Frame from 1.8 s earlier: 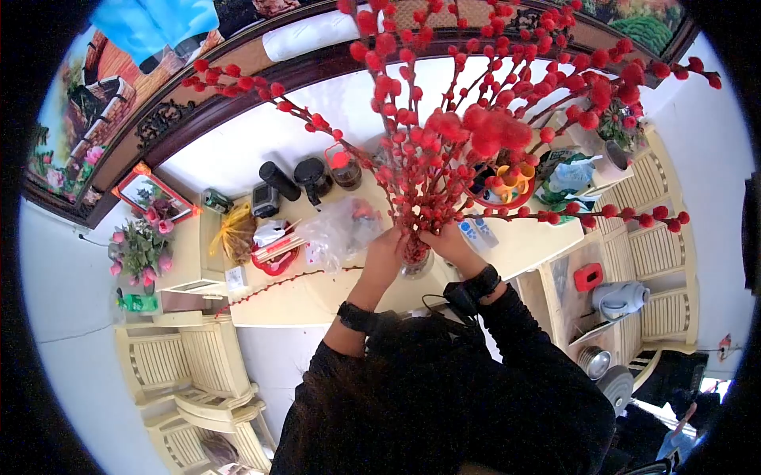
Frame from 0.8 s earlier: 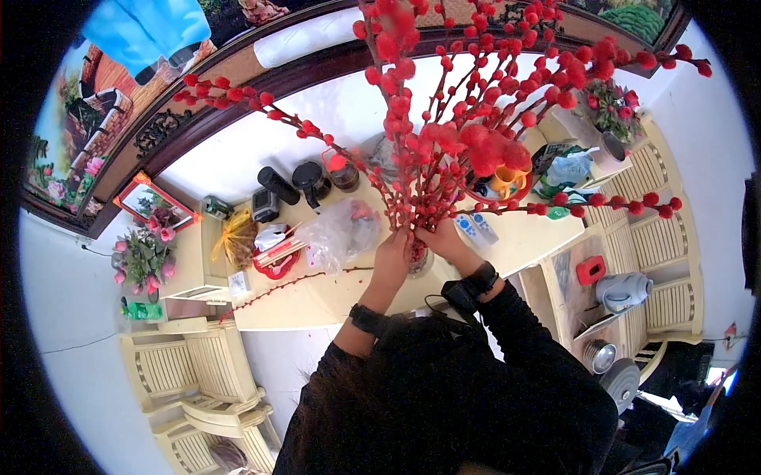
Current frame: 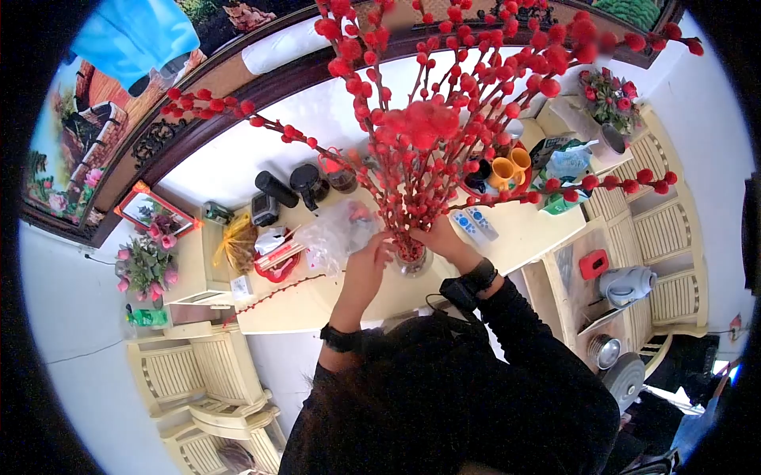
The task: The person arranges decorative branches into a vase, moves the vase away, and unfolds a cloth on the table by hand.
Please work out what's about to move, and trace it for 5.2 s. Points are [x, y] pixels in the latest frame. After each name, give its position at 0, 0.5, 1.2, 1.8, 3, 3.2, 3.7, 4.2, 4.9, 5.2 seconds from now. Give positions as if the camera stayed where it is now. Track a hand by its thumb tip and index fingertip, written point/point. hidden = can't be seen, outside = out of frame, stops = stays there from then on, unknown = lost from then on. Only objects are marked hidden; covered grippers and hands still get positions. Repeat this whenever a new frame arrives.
bunch of red willow branches: [434, 131] [433, 138] [433, 135] [433, 136] [438, 144] [437, 143] [431, 144] [432, 137] [418, 125] [432, 138]
left hand: [386, 245]/[389, 233] [402, 251]/[406, 251] [407, 239]/[398, 234] [408, 239]/[401, 239] [414, 242]/[407, 235] [412, 243]/[405, 237] [371, 264]/[366, 255] [330, 317]/[334, 326] [402, 223]/[376, 195] [399, 219]/[378, 190]
right hand: [407, 228]/[403, 203] [410, 230]/[406, 207] [410, 230]/[405, 206] [410, 231]/[405, 200] [408, 235]/[406, 207] [410, 232]/[406, 208] [413, 235]/[413, 207] [447, 248]/[440, 221] [435, 234]/[433, 196] [454, 237]/[458, 204]

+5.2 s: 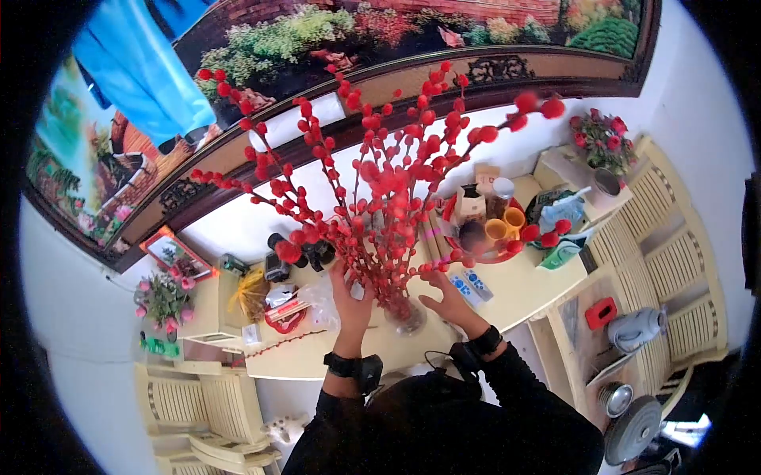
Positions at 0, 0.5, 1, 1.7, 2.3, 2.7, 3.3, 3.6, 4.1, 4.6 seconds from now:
bunch of red willow branches: [383, 208] [383, 208] [383, 208] [391, 212] [390, 212] [393, 208] [388, 205] [386, 210] [399, 209] [393, 213]
single red willow branch: hidden hidden hidden hidden hidden hidden hidden [301, 177] [247, 229] [240, 239]
left hand: [368, 282]/[349, 257] [312, 316]/[313, 310] [339, 310]/[340, 304] [362, 261]/[351, 249] [345, 262]/[344, 258] [346, 258]/[341, 254] [349, 258]/[346, 253] [345, 261]/[341, 256] [302, 266]/[302, 269] [307, 270]/[307, 281]
right hand: [421, 298]/[426, 268] [417, 310]/[427, 289] [394, 308]/[418, 287] [385, 289]/[384, 227] [382, 277]/[380, 257] [382, 266]/[379, 246] [380, 270]/[373, 242] [373, 266]/[369, 238] [378, 267]/[376, 241] [375, 268]/[373, 230]

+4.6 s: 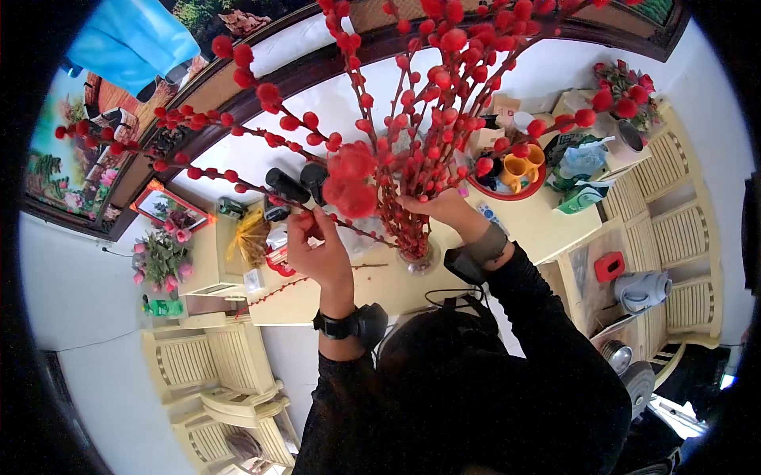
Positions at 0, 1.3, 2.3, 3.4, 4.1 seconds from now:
bunch of red willow branches: [422, 137] [411, 128] [418, 132] [418, 157] [418, 157]
single red willow branch: [232, 178] [211, 191] [226, 190] [247, 194] [247, 194]
left hand: [317, 208]/[317, 223] [383, 242]/[387, 237] [386, 245]/[382, 231] [344, 294]/[340, 291] [382, 268]/[380, 273]
right hand: [401, 203]/[398, 157] [398, 202]/[397, 176] [402, 202]/[404, 181] [454, 228]/[461, 204] [465, 260]/[473, 239]

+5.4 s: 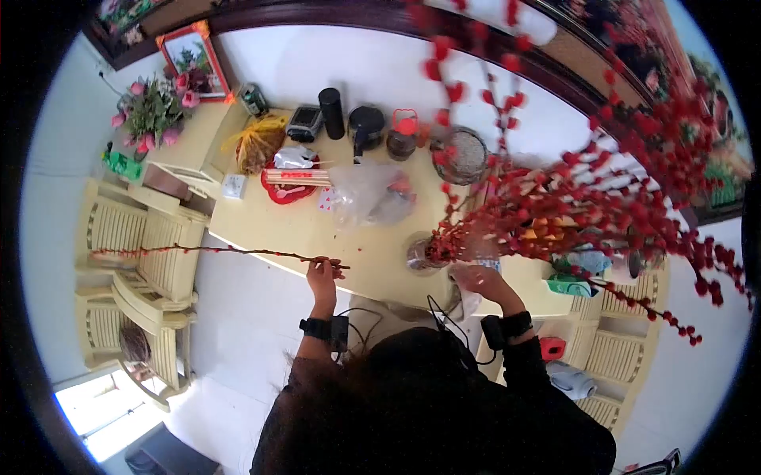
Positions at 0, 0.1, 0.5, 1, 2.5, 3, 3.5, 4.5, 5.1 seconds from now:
single red willow branch: [226, 249] [206, 240] [181, 271] [283, 191] [647, 280] [614, 385] [535, 413] [509, 430] [519, 411]
left hand: [328, 259]/[329, 259] [328, 262]/[329, 261] [348, 292]/[351, 292] [349, 318]/[349, 314] [422, 272]/[418, 242] [439, 277]/[453, 249] [431, 267]/[453, 250] [441, 274]/[449, 259] [444, 275]/[454, 261]
right hand: [463, 285]/[460, 269] [464, 284]/[459, 273] [472, 293]/[472, 282] [414, 373]/[427, 341] [537, 320]/[544, 308] [529, 331]/[530, 324] [499, 329]/[499, 320] [466, 308]/[469, 307] [469, 308]/[473, 304]

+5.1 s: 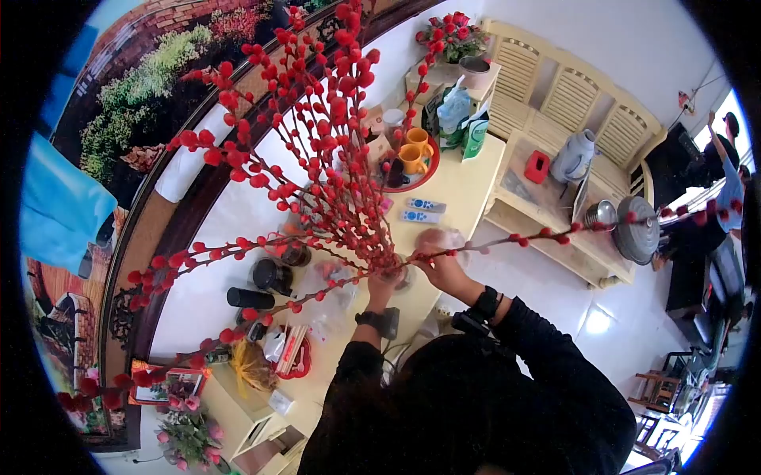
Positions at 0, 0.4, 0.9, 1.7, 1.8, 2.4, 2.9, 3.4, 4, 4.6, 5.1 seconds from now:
bunch of red willow branches: [333, 172] [333, 172] [333, 172] [313, 194] [316, 193] [315, 201] [322, 207] [329, 199] stops
single red willow branch: [553, 234] [557, 245] [536, 227] [542, 249] [540, 248] [530, 248] [529, 249] [533, 245] [532, 240] [530, 237] [523, 229]
left hand: [397, 268]/[391, 255] [399, 272]/[389, 254] [383, 290]/[368, 279] [368, 277]/[365, 268] [370, 271]/[366, 261] [364, 271]/[360, 266] [372, 267]/[368, 262] [383, 273]/[378, 273] [386, 273]/[378, 272] [381, 273]/[378, 268] [381, 273]/[375, 266]
right hand: [417, 264]/[415, 260] [415, 263]/[415, 258] [425, 259]/[424, 254] [486, 245]/[483, 243] [483, 246]/[480, 244] [471, 250]/[468, 249] [450, 261]/[449, 256] [449, 262]/[451, 258] [443, 263]/[444, 258] [441, 260]/[442, 253] [443, 253]/[444, 249]

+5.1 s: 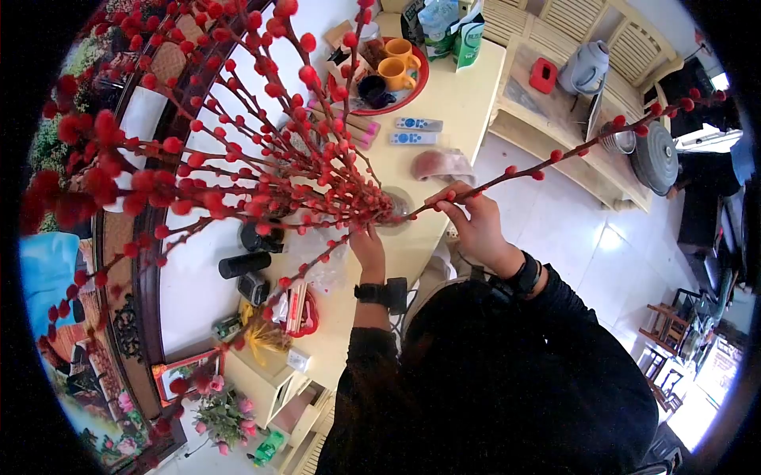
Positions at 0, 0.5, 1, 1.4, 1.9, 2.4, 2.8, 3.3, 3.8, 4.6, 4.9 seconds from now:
bunch of red willow branches: [268, 154] [260, 155] [258, 153] [257, 151] [255, 151] [261, 136] [265, 130] [262, 126] [249, 130] [252, 126] [255, 121]
single red willow branch: [547, 164] [534, 152] [522, 130] [511, 115] [535, 147] [548, 195] [512, 108] [527, 129] [564, 214] stops
left hand: [370, 221]/[362, 214] [367, 220]/[357, 212] [367, 220]/[359, 213] [370, 220]/[361, 213] [372, 219]/[366, 212] [374, 219]/[365, 212] [368, 223]/[345, 212] [368, 221]/[342, 207] [348, 222]/[332, 216] [315, 198]/[311, 181] [300, 209]/[307, 192]
right hand: [440, 205]/[442, 199] [421, 202]/[423, 194] [410, 217]/[409, 209] [401, 212]/[401, 206] [399, 216]/[399, 210] [385, 225]/[388, 215] [382, 226]/[385, 218] [374, 231]/[378, 215] [369, 210]/[365, 174] [359, 201]/[348, 163] [369, 187]/[365, 169]

